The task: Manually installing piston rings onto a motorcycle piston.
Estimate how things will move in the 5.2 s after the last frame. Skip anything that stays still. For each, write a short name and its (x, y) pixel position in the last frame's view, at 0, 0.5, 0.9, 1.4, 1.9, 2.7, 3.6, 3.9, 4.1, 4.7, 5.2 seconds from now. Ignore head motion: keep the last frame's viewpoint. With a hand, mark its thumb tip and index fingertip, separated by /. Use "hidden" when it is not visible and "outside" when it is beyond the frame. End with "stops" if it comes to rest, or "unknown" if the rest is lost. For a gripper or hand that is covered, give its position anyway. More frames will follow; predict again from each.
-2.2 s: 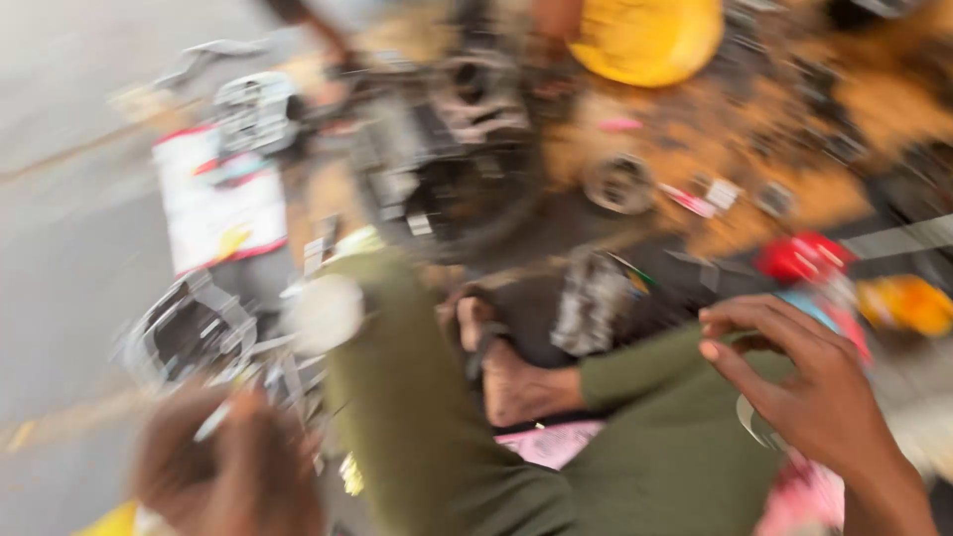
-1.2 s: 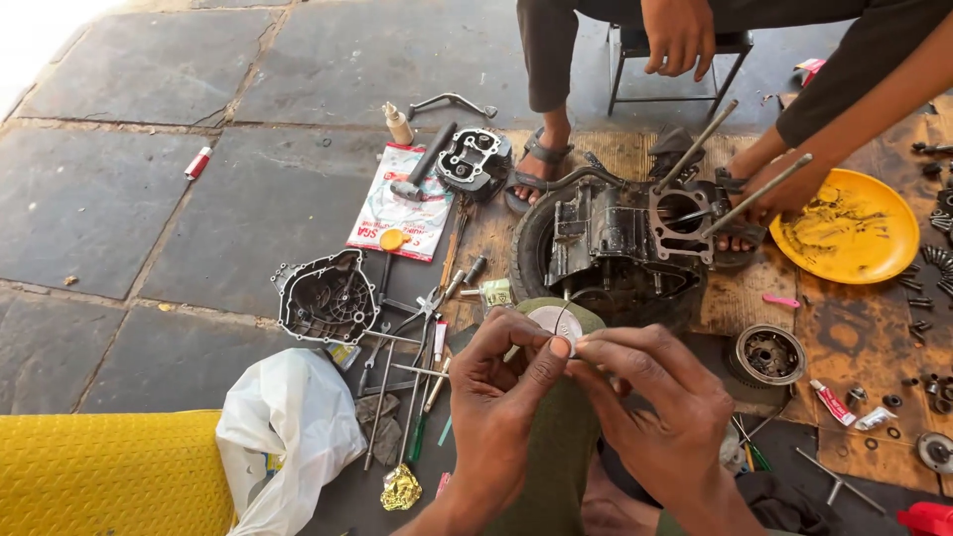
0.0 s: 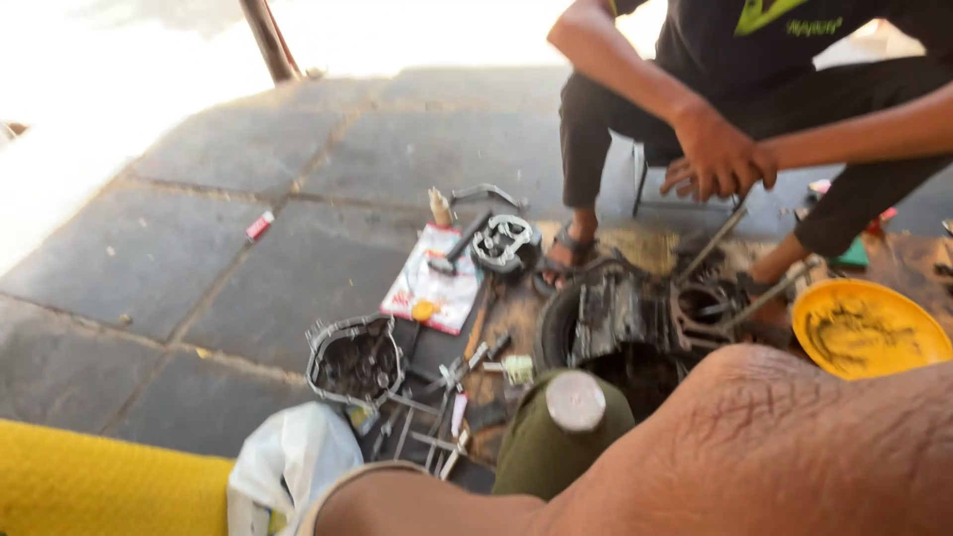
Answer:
silver motorcycle piston: (575, 400) (575, 400) (575, 400) (586, 403) (643, 454) (660, 473) (640, 459) (626, 467) (617, 468) (616, 464) (618, 446)
thin dark piston ring: (695, 385) (671, 392) (655, 397) (669, 403) (661, 402) (655, 407) (666, 405) (682, 420) (688, 429) (662, 423) (658, 415)

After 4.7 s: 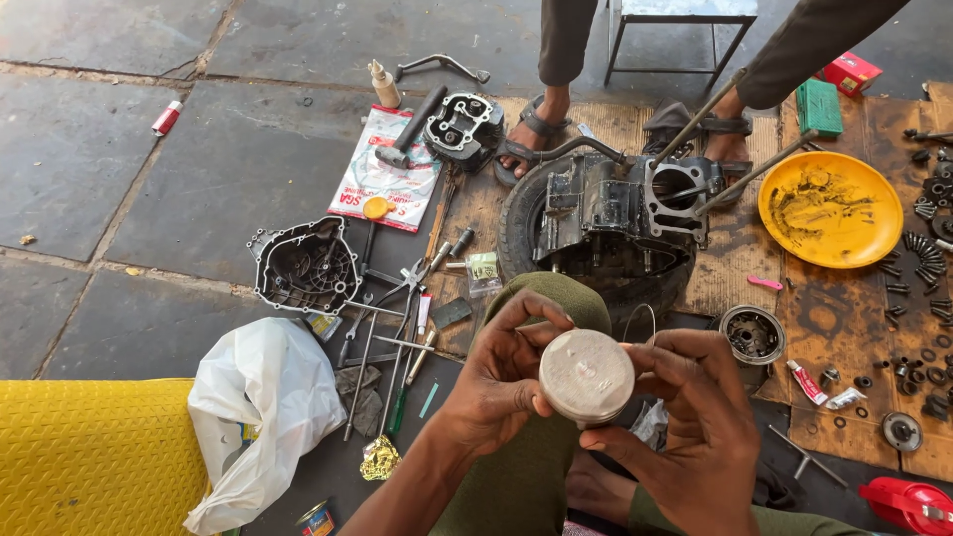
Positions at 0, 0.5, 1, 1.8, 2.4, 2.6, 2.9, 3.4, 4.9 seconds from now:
silver motorcycle piston: (587, 375) (590, 356) (576, 322) (556, 317) (557, 320) (561, 314) (565, 329) (576, 333) (583, 343)
thin dark piston ring: (637, 328) (633, 320) (647, 303) (580, 318) (581, 316) (585, 313) (587, 323) (589, 322) (593, 340)
left hand: (545, 396)/(561, 322) (556, 375)/(565, 317) (558, 360)/(554, 284) (533, 347)/(539, 289) (578, 368)/(541, 290) (572, 356)/(532, 282) (581, 372)/(533, 279) (589, 376)/(543, 297) (582, 375)/(589, 302)
right hand: (583, 431)/(627, 347) (593, 403)/(624, 338) (643, 341)/(636, 318) (595, 357)/(585, 345) (586, 361)/(577, 340) (604, 349)/(587, 336) (620, 351)/(615, 341) (617, 361)/(616, 348) (613, 384)/(609, 367)

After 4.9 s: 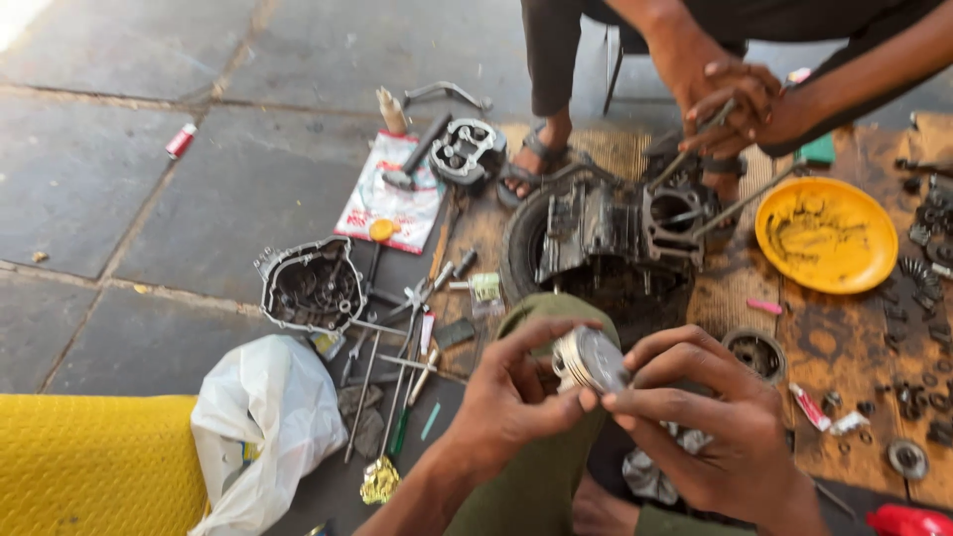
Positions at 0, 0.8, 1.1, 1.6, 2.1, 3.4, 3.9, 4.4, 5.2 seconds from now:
silver motorcycle piston: (590, 365) (609, 300) (615, 298) (652, 297) (623, 321) (628, 351) (633, 368) (638, 383) (643, 400)
thin dark piston ring: (600, 362) (620, 299) (625, 296) (666, 294) (640, 319) (649, 352) (653, 368) (655, 382) (656, 401)
left hand: (590, 396)/(595, 325) (603, 323)/(599, 269) (603, 326)/(599, 268) (627, 333)/(630, 283) (618, 347)/(628, 278) (615, 372)/(647, 306) (614, 390)/(651, 319) (616, 402)/(652, 330) (620, 416)/(658, 350)
right hand: (620, 405)/(616, 388) (626, 278)/(613, 255) (628, 277)/(616, 256) (681, 272)/(677, 260) (652, 294)/(656, 283) (678, 327)/(677, 310) (696, 364)/(683, 335) (693, 376)/(686, 348) (696, 402)/(684, 367)

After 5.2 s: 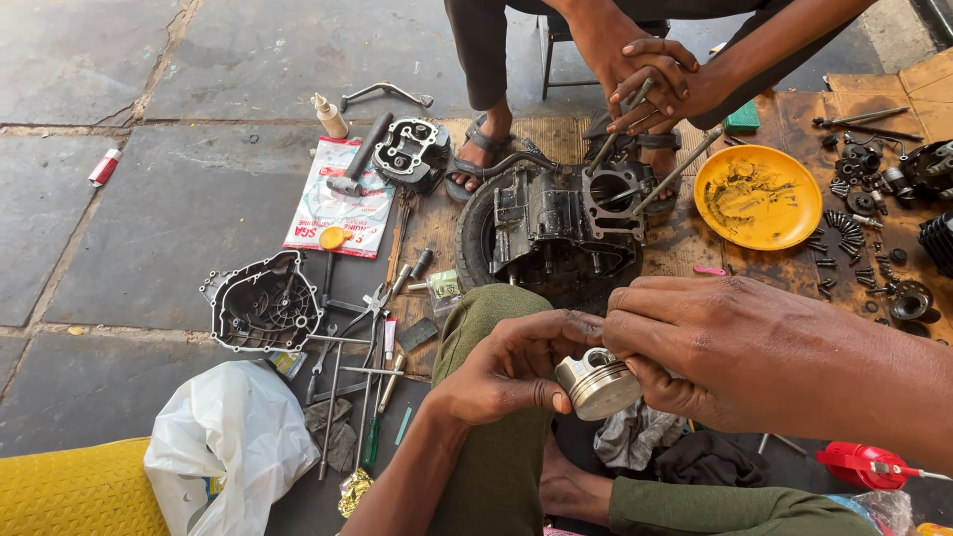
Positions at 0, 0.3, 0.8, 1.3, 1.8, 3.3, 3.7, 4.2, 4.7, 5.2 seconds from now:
silver motorcycle piston: (599, 384) (603, 386) (600, 358) (602, 351) (600, 346) (584, 348) stops
left hand: (569, 407)/(601, 336) (573, 412)/(608, 337) (580, 399)/(593, 314) (585, 391)/(587, 307) (593, 403)/(582, 303) unknown
right hand: (640, 383)/(627, 350) (638, 384)/(644, 361) (625, 410)/(630, 326) (608, 395)/(613, 312) (613, 394)/(603, 303) outside outside outside outside outside

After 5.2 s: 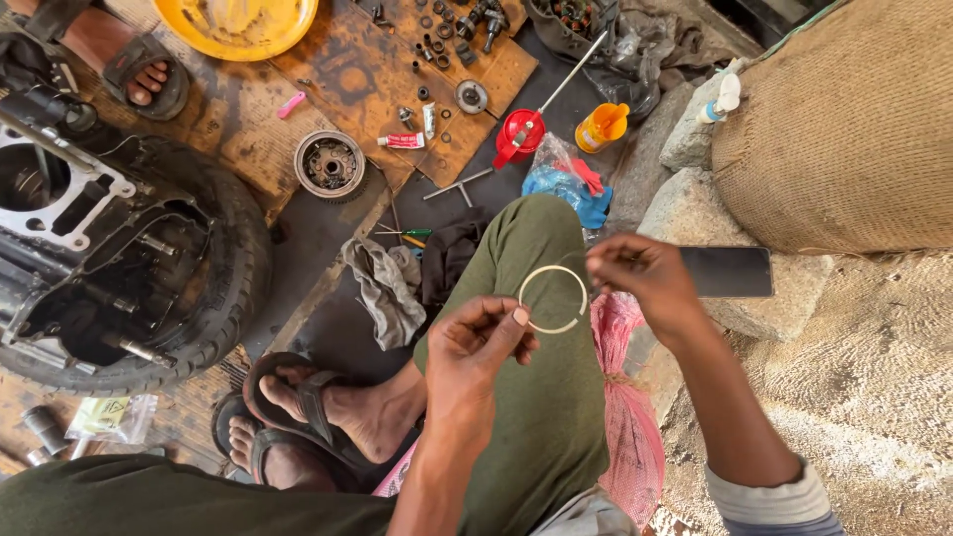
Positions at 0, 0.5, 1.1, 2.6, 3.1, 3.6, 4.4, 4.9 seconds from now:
thin steel piston ring: (578, 268) (554, 307) (582, 262) (540, 329) (570, 309) (423, 329) (344, 321) (108, 492)
shiny silver piston oil ring: (552, 299) (576, 319) (532, 303) (523, 333) hidden hidden hidden hidden
left hand: (520, 314)/(525, 312) (535, 336)/(540, 333) (508, 313)/(512, 313) (498, 359)/(523, 300) (508, 324)/(522, 307) (284, 478)/(223, 463) outside outside
right hand: (598, 261)/(597, 254) (560, 295)/(562, 287) (593, 259)/(589, 245) (575, 367)/(560, 367) (603, 293)/(610, 291) (465, 315)/(455, 305) (393, 315)/(395, 318) (180, 454)/(159, 438)

